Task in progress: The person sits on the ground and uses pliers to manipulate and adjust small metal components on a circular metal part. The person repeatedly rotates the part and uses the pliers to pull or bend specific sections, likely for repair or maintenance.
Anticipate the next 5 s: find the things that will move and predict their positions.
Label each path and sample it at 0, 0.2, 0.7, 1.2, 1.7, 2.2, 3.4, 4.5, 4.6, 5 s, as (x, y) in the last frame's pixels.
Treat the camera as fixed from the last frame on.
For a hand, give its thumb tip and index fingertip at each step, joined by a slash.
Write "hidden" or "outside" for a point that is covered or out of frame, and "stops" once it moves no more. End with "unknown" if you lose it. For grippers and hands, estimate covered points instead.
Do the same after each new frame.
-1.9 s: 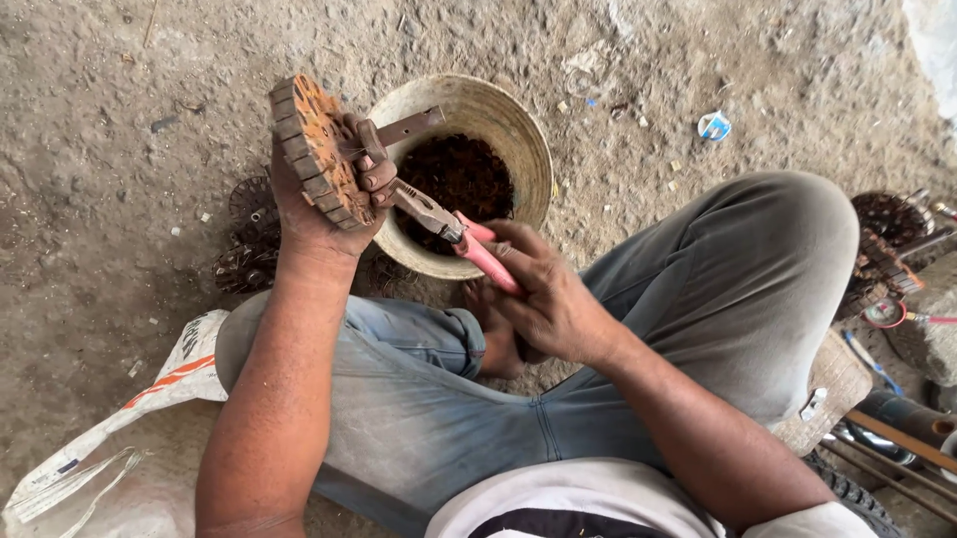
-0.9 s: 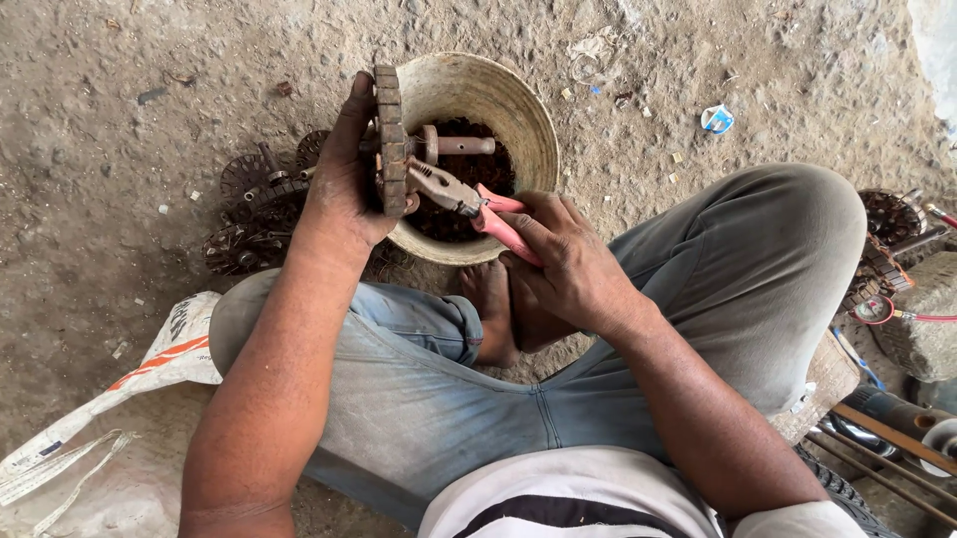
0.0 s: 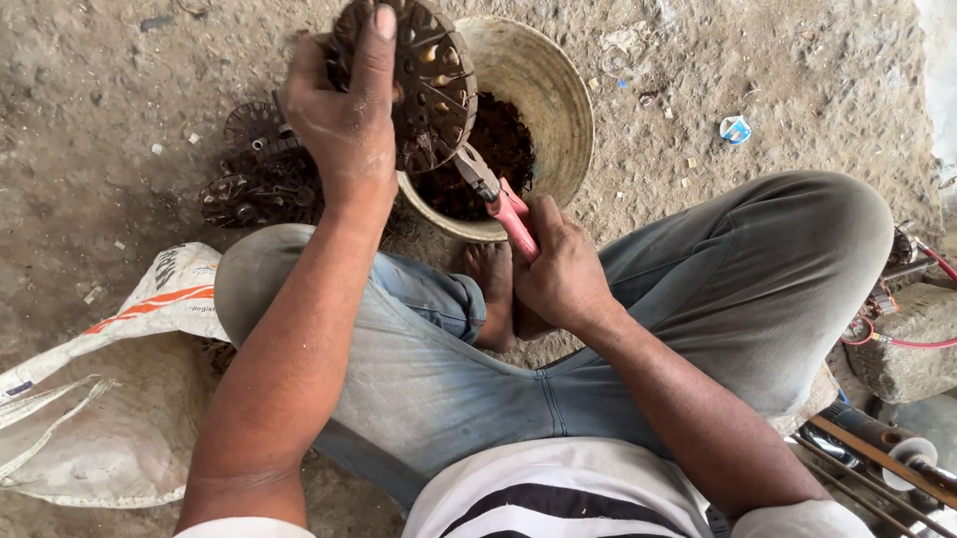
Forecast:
rusty circular motor stator with shaft: (410, 85) (449, 85) (403, 74) (366, 64) (421, 94) (424, 98) (424, 94) (374, 77) (369, 81) (380, 109)
pink-handled pliers: (498, 199) (487, 202) (508, 179) (498, 180) (504, 178) (506, 185) (526, 188) (539, 160) (545, 163) (493, 190)
left hand: (381, 36)/(365, 55) (490, 78)/(419, 52) (355, 20)/(383, 28) (320, 16)/(393, 51) (386, 22)/(445, 55) (396, 44)/(461, 82) (429, 39)/(398, 34) (292, 2)/(370, 21) (302, 14)/(373, 37) (353, 60)/(410, 85)
right hand: (516, 243)/(526, 208) (503, 255)/(514, 232) (509, 239)/(521, 228) (510, 246)/(511, 194) (528, 235)/(519, 181) (524, 235)/(525, 190) (534, 232)/(544, 213) (551, 210)/(553, 172) (553, 220)/(557, 170) (530, 248)/(512, 187)

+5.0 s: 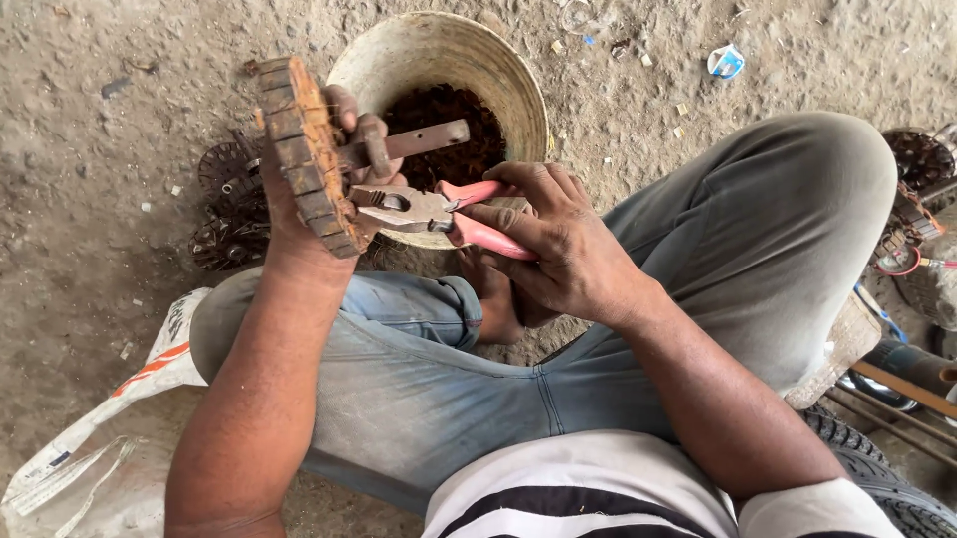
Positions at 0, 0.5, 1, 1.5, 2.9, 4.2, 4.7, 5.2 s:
rusty circular motor stator with shaft: (316, 157) (330, 159) (365, 146) (349, 120) (309, 147) (305, 111) (377, 124) (372, 143)
pink-handled pliers: (449, 214) (461, 222) (472, 216) (486, 184) (444, 214) (476, 190) (470, 207) (478, 200)
left hand: (273, 117)/(341, 125) (293, 105)/(348, 128) (302, 91)/(363, 99) (312, 85)/(305, 105) (276, 117)/(336, 113) (247, 104)/(274, 96) (344, 93)/(332, 69) (324, 98)/(321, 82)
right hand: (501, 264)/(466, 207) (492, 273)/(466, 225) (496, 268)/(492, 205) (519, 229)/(528, 203) (479, 268)/(454, 211) (500, 249)/(493, 202) (489, 274)/(481, 236) (497, 269)/(491, 240)

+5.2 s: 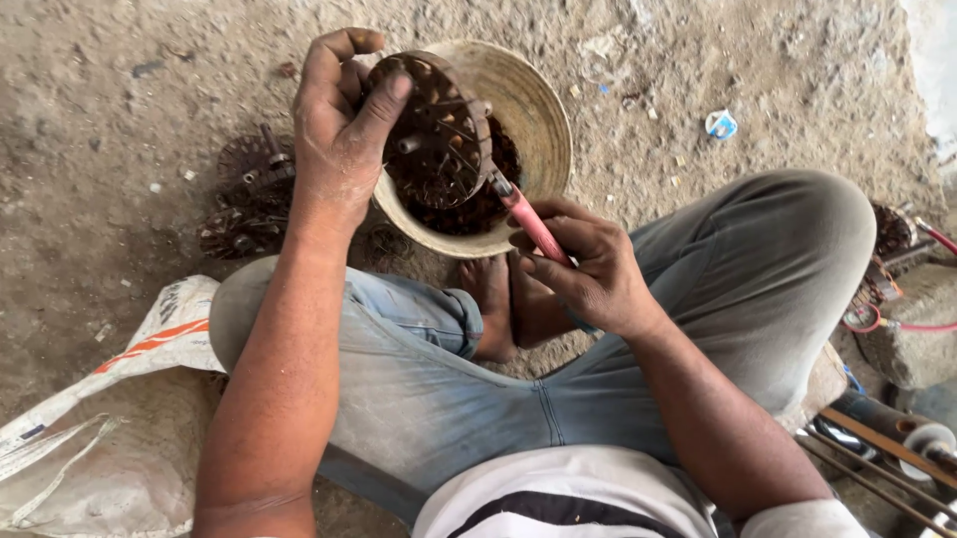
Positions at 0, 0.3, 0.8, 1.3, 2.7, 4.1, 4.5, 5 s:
rusty circular motor stator with shaft: (428, 131) (392, 137) (393, 132) (415, 133) (441, 118) (388, 99) (406, 101) (418, 99)
pink-handled pliers: (513, 199) (514, 206) (483, 206) (497, 211) (501, 212) (501, 208) (481, 203) (506, 203)
left hand: (399, 82)/(389, 71) (359, 72)/(402, 85) (359, 75)/(410, 75) (386, 70)/(423, 81) (466, 109)/(410, 112) (377, 48)/(344, 72) (385, 73)/(367, 93) (405, 80)/(377, 94)
right hand: (522, 264)/(519, 238) (526, 275)/(524, 253) (505, 261)/(503, 215) (509, 276)/(508, 256) (504, 272)/(530, 280) (508, 271)/(500, 254) (519, 261)/(468, 259) (541, 240)/(517, 268)

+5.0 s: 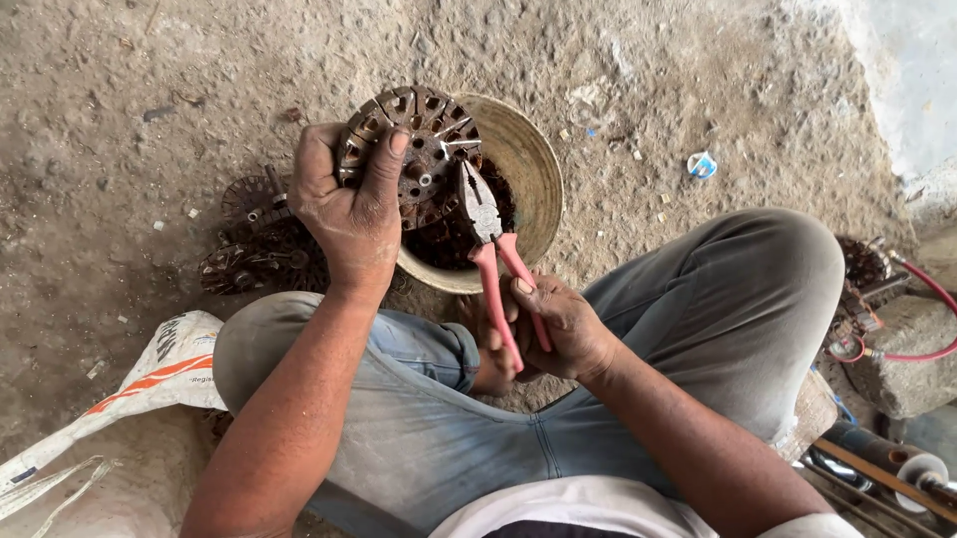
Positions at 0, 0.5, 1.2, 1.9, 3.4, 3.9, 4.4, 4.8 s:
rusty circular motor stator with shaft: (410, 155) (416, 163) (397, 154) (369, 145) (393, 182) (378, 179) (391, 183) (364, 179)
pink-handled pliers: (493, 247) (490, 244) (490, 243) (510, 230) (477, 260) (470, 263) (463, 273) (461, 275)
left hand: (398, 139)/(371, 151) (417, 134)/(386, 148) (396, 123)/(369, 133) (336, 101)/(325, 135) (360, 123)/(397, 134) (350, 103)/(338, 156) (387, 151)/(363, 155) (273, 106)/(313, 147)
right hand: (528, 280)/(506, 307) (494, 286)/(504, 287) (501, 288)/(501, 298) (510, 284)/(495, 272) (490, 307)/(505, 293) (480, 309)/(495, 283) (467, 317)/(480, 320) (470, 325)/(465, 326)

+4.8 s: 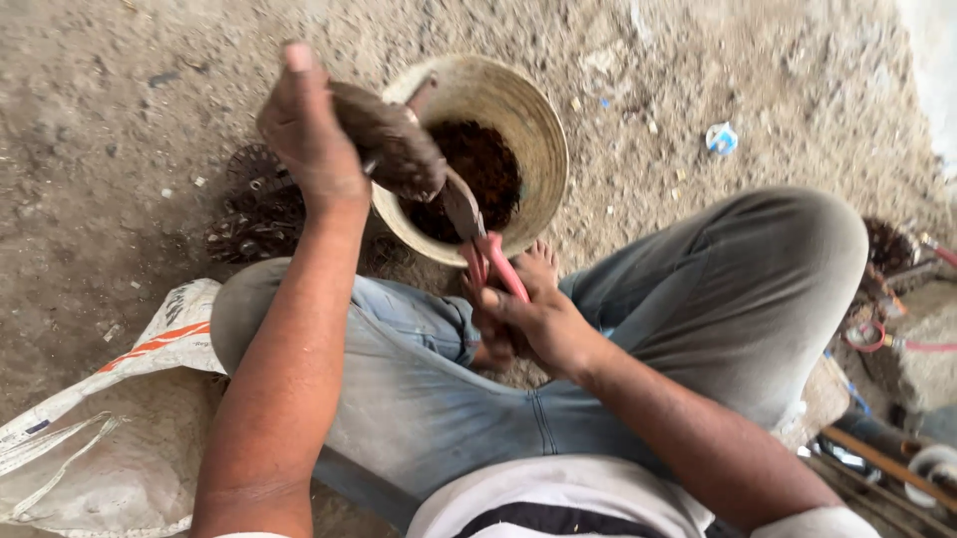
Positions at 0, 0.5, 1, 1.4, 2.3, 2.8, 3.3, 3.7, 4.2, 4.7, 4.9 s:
rusty circular motor stator with shaft: (383, 142) (376, 156) (405, 178) (411, 175) (371, 156) (410, 184) (411, 184) (413, 183) (420, 183) stops
pink-handled pliers: (478, 245) (488, 241) (491, 245) (493, 264) (473, 263) (472, 262) (475, 262) (477, 261) (480, 259) stops
left hand: (292, 61)/(333, 107) (294, 57)/(386, 105) (398, 85)/(394, 95) (399, 83)/(412, 129) (284, 94)/(347, 127) (357, 115)/(387, 131) (359, 113)/(380, 143) (362, 113)/(384, 129) (375, 113)/(392, 123) (384, 111)/(395, 119) (385, 110)/(396, 121)
right hand: (485, 296)/(480, 297) (493, 298)/(486, 262) (510, 297)/(497, 246) (503, 307)/(505, 296) (491, 312)/(470, 313) (479, 305)/(463, 303) (479, 301)/(468, 310) (483, 302)/(471, 311) (483, 300)/(475, 312) stops

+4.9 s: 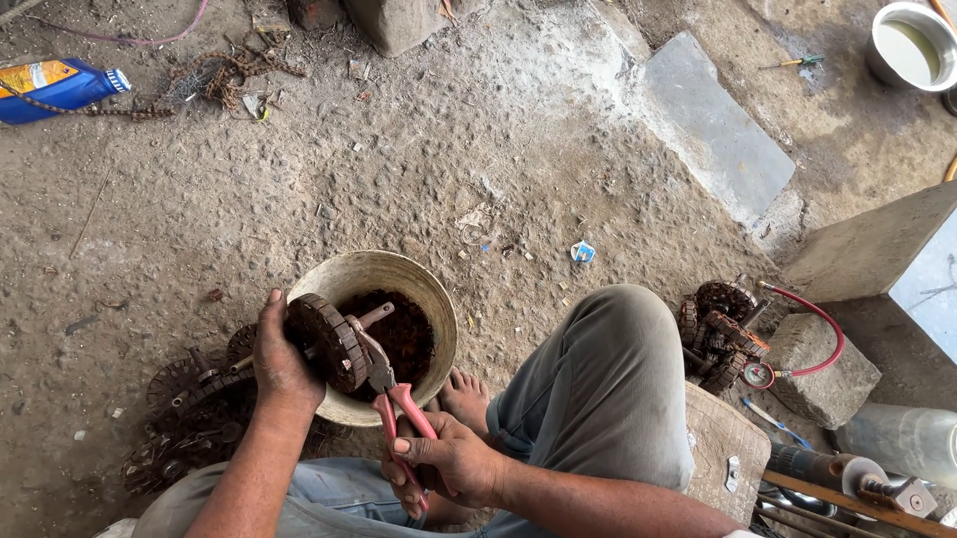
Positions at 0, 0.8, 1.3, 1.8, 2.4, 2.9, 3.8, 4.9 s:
rusty circular motor stator with shaft: (326, 344) (329, 343) (331, 343) (330, 342) (333, 341) (332, 342) (333, 340) (244, 336)
left hand: (277, 296)/(292, 300) (282, 297)/(301, 300) (281, 296)/(303, 296) (282, 295)/(301, 297) (284, 294)/(293, 300) (286, 294)/(292, 299) (285, 289)/(288, 293) (184, 269)/(204, 292)

